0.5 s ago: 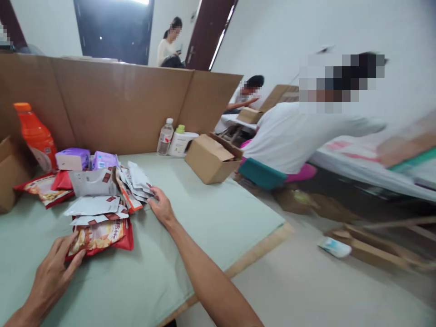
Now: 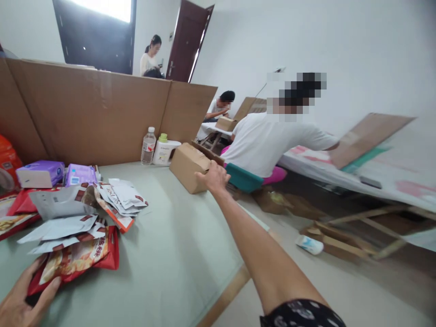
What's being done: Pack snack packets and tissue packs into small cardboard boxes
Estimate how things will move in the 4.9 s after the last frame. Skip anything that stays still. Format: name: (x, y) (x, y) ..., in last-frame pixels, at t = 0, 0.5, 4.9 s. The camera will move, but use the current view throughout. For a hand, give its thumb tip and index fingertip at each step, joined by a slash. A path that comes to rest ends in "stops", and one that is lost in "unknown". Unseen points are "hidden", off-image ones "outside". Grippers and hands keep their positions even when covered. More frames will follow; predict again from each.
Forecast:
cardboard box with torn flap: (194, 167) (193, 166) outside
left hand: (52, 279)/(46, 257) (53, 273)/(48, 251) outside
right hand: (196, 171)/(207, 163) (199, 168)/(211, 161) (135, 233)/(138, 223)

